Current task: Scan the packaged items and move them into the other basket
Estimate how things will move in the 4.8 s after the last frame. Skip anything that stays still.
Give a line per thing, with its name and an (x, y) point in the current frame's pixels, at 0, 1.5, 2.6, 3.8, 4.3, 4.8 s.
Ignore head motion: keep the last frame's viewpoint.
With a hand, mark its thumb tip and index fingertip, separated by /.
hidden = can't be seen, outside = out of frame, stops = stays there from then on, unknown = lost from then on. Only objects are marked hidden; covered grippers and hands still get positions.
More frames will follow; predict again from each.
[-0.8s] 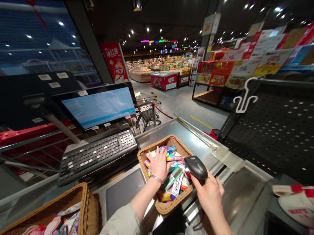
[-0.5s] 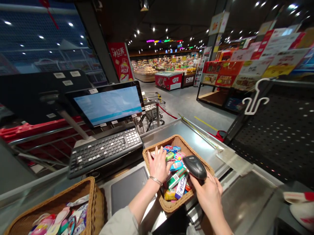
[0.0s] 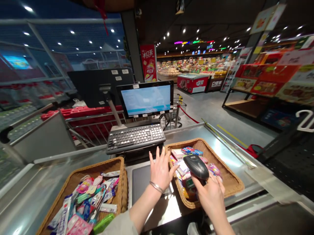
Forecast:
black handheld barcode scanner: (196, 166) (137, 179) (132, 185) (142, 183) stops
flat pink packet: (78, 226) hidden outside (92, 197) (100, 191) (101, 191)
left hand: (178, 165)/(171, 152) (93, 217)/(93, 199) outside/(90, 224) (109, 197)/(107, 181) (118, 189)/(117, 174) (121, 187)/(120, 173)
right hand: (194, 174)/(197, 170) (136, 189)/(141, 183) (129, 195)/(136, 191) (141, 194)/(146, 188) (145, 198)/(146, 191) (145, 198)/(146, 190)

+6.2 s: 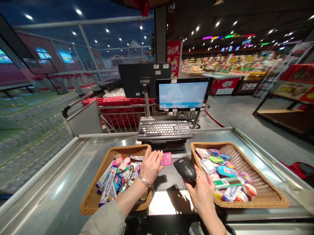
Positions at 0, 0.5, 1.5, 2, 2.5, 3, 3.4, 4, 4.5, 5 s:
black handheld barcode scanner: (185, 170) (199, 171) (229, 175) (245, 176) (257, 179) (261, 181) (260, 180) (220, 164) (181, 160) (165, 167)
flat pink packet: (166, 159) (179, 159) (205, 160) (215, 163) (221, 175) (222, 184) (218, 184) stops
left hand: (163, 165)/(165, 151) (176, 164)/(179, 151) (201, 164)/(204, 152) (207, 162)/(214, 154) (214, 177)/(222, 166) (213, 182)/(225, 175) (214, 182)/(224, 171) (187, 171)/(192, 157) (146, 172)/(149, 159) (127, 187)/(132, 173)
right hand: (188, 180)/(189, 174) (202, 182)/(203, 175) (230, 184)/(232, 180) (246, 185)/(247, 181) (254, 185)/(258, 182) (260, 186)/(261, 187) (258, 185)/(259, 186) (218, 169)/(220, 170) (181, 168)/(183, 166) (165, 175)/(167, 174)

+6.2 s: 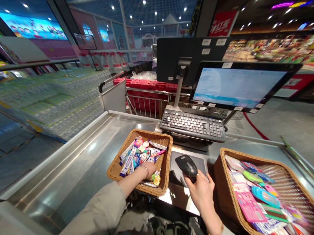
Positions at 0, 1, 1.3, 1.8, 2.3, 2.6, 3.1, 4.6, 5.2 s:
black handheld barcode scanner: (187, 166) (188, 167) (190, 168) (193, 167) (196, 169) (198, 171) (197, 171) (213, 174) (238, 183)
slim lime-green packet: (153, 176) (160, 158) (168, 159) (172, 157) (179, 152) (181, 152) (183, 153) (198, 153) (220, 159)
left hand: (151, 180)/(153, 175) (157, 160)/(160, 156) (161, 160)/(167, 158) (167, 159)/(170, 155) (173, 155)/(176, 151) (176, 155)/(179, 151) (178, 154)/(182, 151) (191, 154)/(196, 152) (212, 158)/(219, 157)
right hand: (186, 174)/(188, 175) (189, 176)/(189, 174) (191, 177)/(191, 174) (194, 177)/(194, 174) (199, 182)/(200, 174) (201, 184)/(201, 175) (201, 183)/(199, 176) (218, 189)/(218, 175) (239, 194)/(244, 182)

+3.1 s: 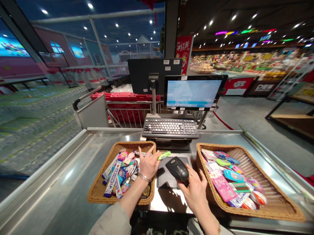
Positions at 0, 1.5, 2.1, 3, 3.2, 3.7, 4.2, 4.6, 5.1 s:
black handheld barcode scanner: (177, 169) (190, 169) (209, 170) (244, 175) (256, 178) (282, 186) (284, 186) (275, 183) (243, 172)
slim lime-green packet: (164, 155) (176, 153) (192, 153) (218, 156) (224, 158) (235, 163) (239, 170) (240, 174) (240, 174)
left hand: (160, 158)/(163, 155) (170, 155)/(174, 152) (187, 155)/(191, 152) (212, 156)/(218, 154) (217, 157)/(224, 155) (231, 163)/(237, 161) (232, 166)/(238, 167) (233, 168)/(234, 158) (217, 160)/(211, 149)
right hand: (181, 180)/(180, 173) (196, 181)/(194, 168) (211, 180)/(213, 169) (245, 183)/(248, 176) (256, 185)/(260, 179) (280, 189)/(279, 188) (283, 190)/(282, 190) (273, 186)/(271, 187) (242, 178)/(242, 177)

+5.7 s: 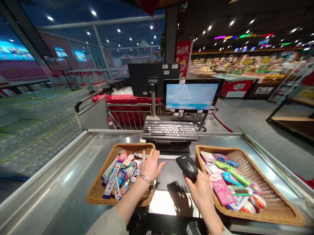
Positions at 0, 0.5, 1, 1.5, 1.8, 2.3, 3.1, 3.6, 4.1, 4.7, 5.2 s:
black handheld barcode scanner: (187, 166) (165, 166) (162, 164) (160, 162) (162, 163) (163, 163) (166, 162) (174, 164) (173, 166) (176, 170) (180, 171)
long white and yellow flat pack: hidden hidden hidden hidden hidden hidden (130, 156) (149, 163) (152, 162) (162, 156) (166, 156)
left hand: (164, 161)/(161, 151) (140, 166)/(137, 159) (132, 165)/(132, 158) (139, 167)/(137, 165) (140, 169)/(138, 162) (141, 168)/(140, 162) (134, 160)/(131, 153) (146, 167)/(145, 158) (145, 168)/(145, 159) (154, 160)/(156, 152) (159, 159)/(161, 151)
right hand: (188, 175)/(189, 171) (167, 174)/(168, 171) (162, 171)/(164, 169) (161, 168)/(162, 166) (163, 169)/(164, 167) (165, 169)/(165, 167) (168, 170)/(168, 168) (175, 173)/(176, 170) (177, 176)/(177, 168) (182, 180)/(179, 172) (186, 183)/(183, 174)

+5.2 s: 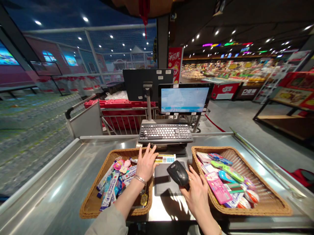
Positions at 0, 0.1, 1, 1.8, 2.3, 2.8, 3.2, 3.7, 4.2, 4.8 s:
black handheld barcode scanner: (178, 174) (178, 173) (186, 169) (212, 169) (230, 171) (249, 174) (255, 176) (256, 175) (222, 163) (180, 162)
long white and yellow flat pack: (164, 159) (165, 159) (171, 155) (189, 156) (203, 158) (216, 165) (219, 167) (217, 166) (209, 164) (209, 164)
left hand: (157, 163)/(159, 154) (158, 162)/(160, 154) (162, 157)/(164, 151) (178, 157)/(181, 151) (191, 158)/(194, 152) (203, 162)/(207, 157) (204, 162)/(210, 158) (202, 159)/(206, 154) (187, 161)/(188, 153) (143, 172)/(144, 161)
right hand: (185, 185)/(181, 177) (185, 185)/(181, 177) (191, 179)/(189, 169) (212, 177)/(215, 168) (230, 179)/(232, 173) (249, 181)/(250, 179) (254, 181)/(255, 180) (254, 178)/(255, 180) (221, 168)/(221, 170) (180, 170)/(182, 170)

